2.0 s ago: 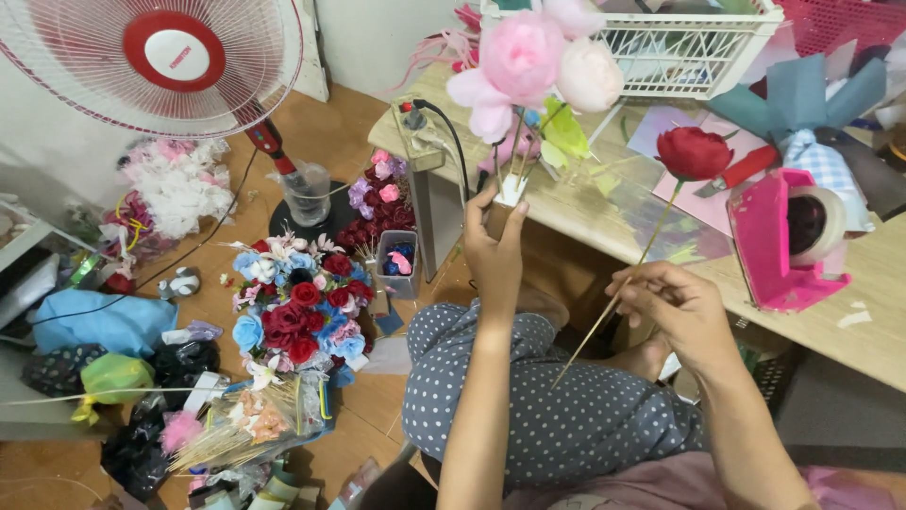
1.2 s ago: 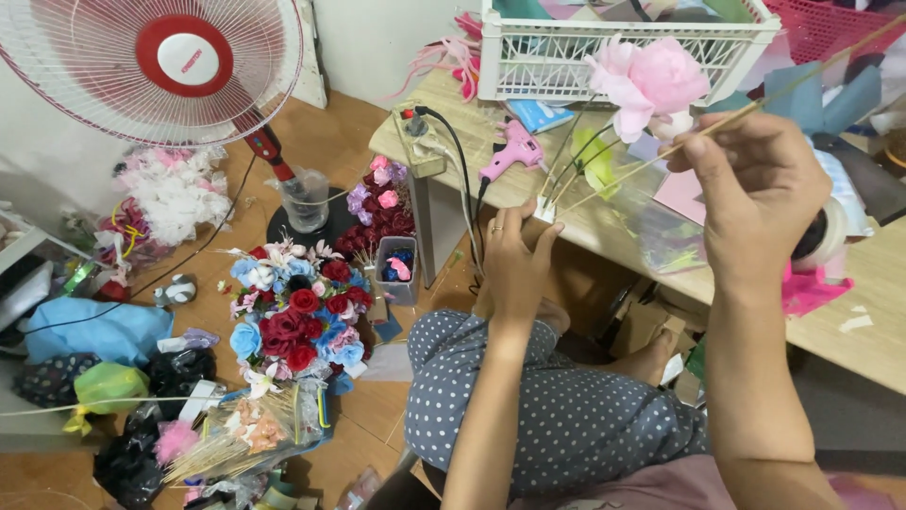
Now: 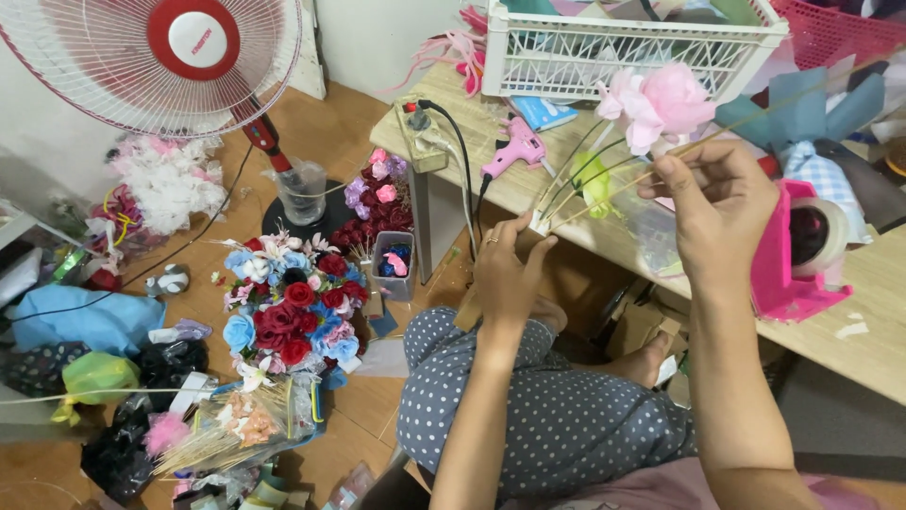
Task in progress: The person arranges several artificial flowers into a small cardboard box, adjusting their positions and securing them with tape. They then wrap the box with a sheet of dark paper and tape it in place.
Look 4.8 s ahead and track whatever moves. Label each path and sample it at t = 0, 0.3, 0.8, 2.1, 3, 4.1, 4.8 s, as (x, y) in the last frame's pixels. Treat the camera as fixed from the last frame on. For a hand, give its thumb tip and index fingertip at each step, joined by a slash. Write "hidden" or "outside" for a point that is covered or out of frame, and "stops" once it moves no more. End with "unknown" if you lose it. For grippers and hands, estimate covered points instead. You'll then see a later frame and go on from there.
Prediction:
cardboard box with artificial flowers: (504, 266) (498, 271) (492, 276) (519, 286) (519, 296) (504, 253) (486, 312)
red rose on a stick: (722, 135) (719, 131) (758, 98) (678, 123) (697, 167) (885, 202) (320, 157)
light pink peony on a stick: hidden hidden hidden hidden hidden (797, 176) (497, 97)
cream round flower on a stick: (669, 141) (656, 141) hidden (695, 152) hidden hidden (384, 134)
left hand: (552, 238)/(530, 218) (544, 238)/(524, 216) (546, 245)/(522, 224) (572, 247)/(555, 222) (587, 257)/(570, 230) (634, 226)/(632, 193) (444, 264)/(443, 238)
right hand: (659, 155)/(677, 161) (649, 157)/(664, 168) (637, 163)/(649, 167) (573, 231)/(574, 235) (591, 226)/(598, 238) (790, 278)/(788, 251) (640, 280)/(626, 277)

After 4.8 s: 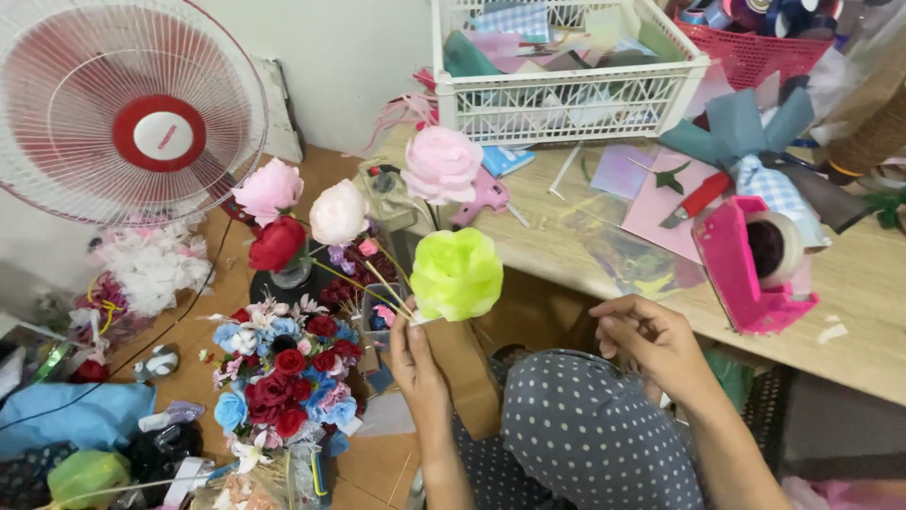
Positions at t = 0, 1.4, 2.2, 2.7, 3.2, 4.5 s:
cardboard box with artificial flowers: (460, 371) (420, 375) (423, 376) (410, 391) (446, 384) (428, 391)
red rose on a stick: (278, 244) (679, 291) (646, 305) (645, 301) (763, 301) (625, 241)
light pink peony on a stick: (442, 164) hidden (569, 214) (570, 227) (623, 219) hidden
cream round flower on a stick: (338, 213) (572, 253) (597, 265) (615, 273) hidden (623, 273)
left hand: (412, 329)/(410, 302) (468, 333)/(452, 315) (487, 343)/(469, 317) (489, 348)/(470, 325) (533, 347)/(508, 323) (502, 340)/(486, 314)
right hand: (605, 320)/(592, 318) (773, 279)/(747, 261) (656, 300)/(661, 293) (639, 298)/(642, 301) (553, 325)/(556, 332) (514, 336)/(510, 320)

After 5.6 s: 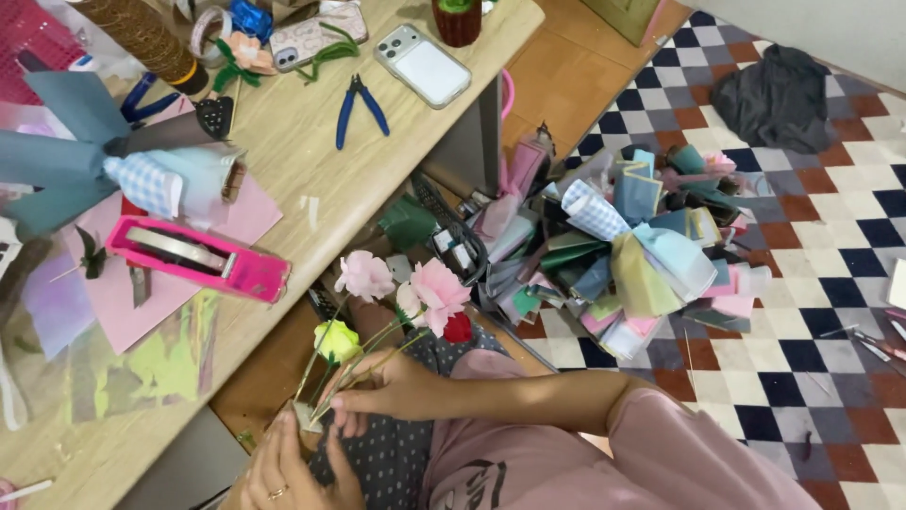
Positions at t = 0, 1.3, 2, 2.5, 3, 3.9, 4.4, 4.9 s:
cardboard box with artificial flowers: (276, 453) outside outside outside outside outside outside outside
red rose on a stick: (456, 327) outside outside outside outside outside outside outside
light pink peony on a stick: (365, 275) outside hidden hidden hidden outside outside outside
cream round flower on a stick: (411, 299) outside outside outside outside outside outside outside
white plastic basket: (7, 248) (7, 248) (7, 248) hidden hidden outside outside outside
left hand: (331, 425)/(285, 415) outside outside outside outside outside outside outside
right hand: (332, 405)/(329, 414) (249, 322)/(238, 248) (294, 252)/(270, 219) outside outside outside outside outside

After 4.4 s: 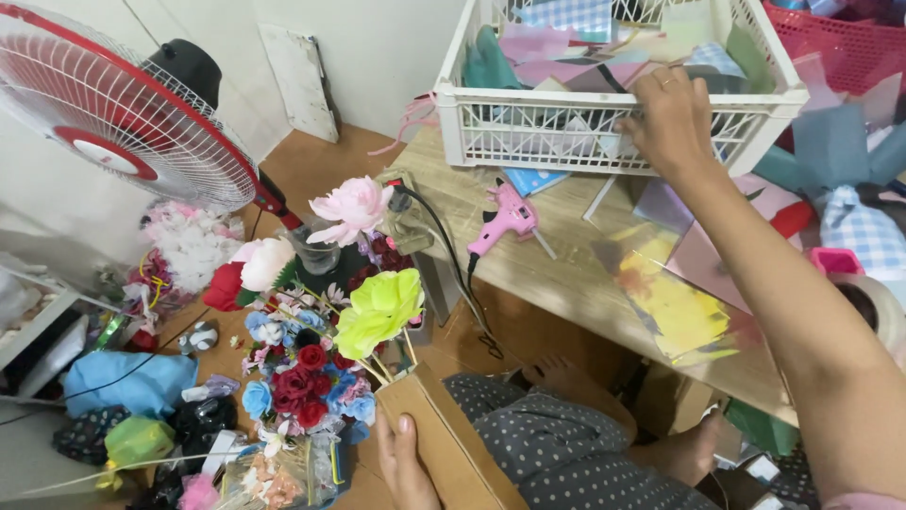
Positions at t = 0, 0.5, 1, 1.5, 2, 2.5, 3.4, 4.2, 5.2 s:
cardboard box with artificial flowers: (446, 446) (499, 446) (511, 454) (510, 471) outside (657, 434) (605, 482) outside outside
red rose on a stick: (224, 286) (290, 251) (285, 248) (247, 263) (552, 255) (516, 194) (364, 296) (424, 289) (572, 251)
light pink peony on a stick: (351, 211) (432, 186) (435, 186) (449, 171) (772, 290) (677, 177) (513, 223) (588, 247) (810, 195)
cream round flower on a stick: (263, 262) (338, 230) (347, 223) (314, 240) (618, 270) (576, 189) (429, 264) (498, 272) (653, 273)
white plastic basket: (620, 82) (600, 117) (546, 251) stops
dark grey paper sheet: (597, 79) (597, 79) (565, 154) (692, 309) (712, 445) (687, 331) (737, 350) (800, 367) (800, 367)
left hand: (402, 414)/(382, 399) (454, 402)/(435, 369) (466, 397)/(442, 359) (470, 426)/(446, 367) (616, 460)/(629, 445) (620, 350)/(621, 350) (542, 421)/(536, 397) (591, 438)/(563, 416) (649, 483)/(618, 445)
right hand: (618, 124)/(634, 98) (609, 175)/(624, 157) (605, 114)/(606, 113) (685, 114)/(686, 116) (634, 251)/(622, 243) (732, 296)/(689, 286) (758, 316)/(759, 300) (677, 316)/(672, 296) (741, 310)/(731, 315)

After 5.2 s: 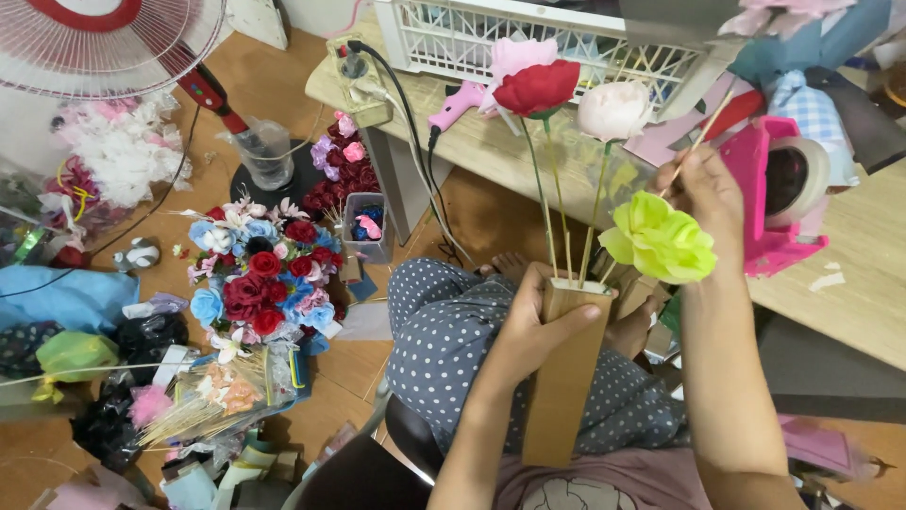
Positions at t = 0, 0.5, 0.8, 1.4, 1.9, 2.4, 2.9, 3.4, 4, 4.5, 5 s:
cardboard box with artificial flowers: (565, 371) (610, 216) (581, 209) (580, 240) (582, 241) (575, 241) (561, 225) (553, 228) (549, 228) stops
red rose on a stick: (537, 88) (832, 49) (753, 163) (680, 77) (687, 68) (672, 58) (617, 16) (604, 13) (591, 8) (561, 5) (566, 9)
light pink peony on a stick: (772, 20) (873, 60) outside (847, 58) (840, 56) (802, 58) (763, 45) (733, 40) (710, 48) (697, 18) (690, 20)
cream round flower on a stick: (614, 109) outside (823, 190) (759, 135) (761, 129) (738, 117) (692, 67) (674, 59) (658, 52) (641, 38) (639, 41)
left hand: (593, 312)/(568, 288) (635, 224)/(610, 177) (607, 217)/(591, 174) (605, 246)/(600, 203) (603, 245)/(597, 201) (598, 239)/(590, 203) (591, 218)/(572, 181) (579, 214)/(556, 180) (570, 210)/(548, 178) (579, 203)/(554, 171) (574, 202)/(548, 172)
right hand: (691, 154)/(682, 163) (850, 110)/(835, 119) outside (753, 119)/(784, 115) (741, 123)/(771, 101) (693, 147)/(710, 110) (620, 176)/(618, 185) (592, 177)/(598, 177) (583, 178)/(582, 178) (588, 196)/(593, 183) (579, 195)/(591, 183)

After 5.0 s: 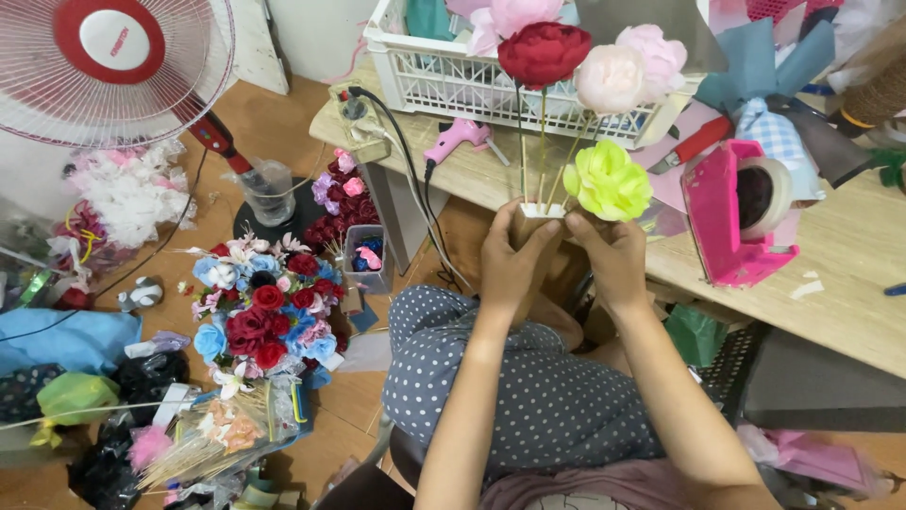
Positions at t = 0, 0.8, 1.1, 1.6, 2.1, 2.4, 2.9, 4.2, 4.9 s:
cardboard box with artificial flowers: (537, 248) (532, 233) (542, 231) (521, 258) (537, 248) (539, 251) (539, 251) (526, 258) (517, 258)
red rose on a stick: (544, 54) (644, 66) (663, 66) (724, 146) (674, 118) (657, 119) (663, 121) (678, 110) (778, 204)
light pink peony on a stick: (653, 60) hidden hidden hidden hidden hidden hidden hidden (694, 105)
cream round flower on a stick: (610, 78) (678, 91) (704, 83) (767, 90) (765, 87) (780, 52) (712, 71) (642, 153) (689, 187)
left hand: (562, 222)/(537, 196) (549, 224)/(529, 199) (558, 224)/(541, 196) (557, 238)/(548, 205) (556, 237)/(545, 207) (550, 241)/(541, 213) (550, 241)/(541, 210) (558, 235)/(547, 206) (580, 242)/(566, 214)
right hand: (568, 216)/(578, 204) (557, 194)/(556, 190) (573, 190)/(573, 185) (703, 142)/(719, 122) (717, 116)/(713, 122) (666, 133)/(661, 126) (590, 190)/(591, 191) (570, 214)/(576, 214) (602, 217)/(610, 219)

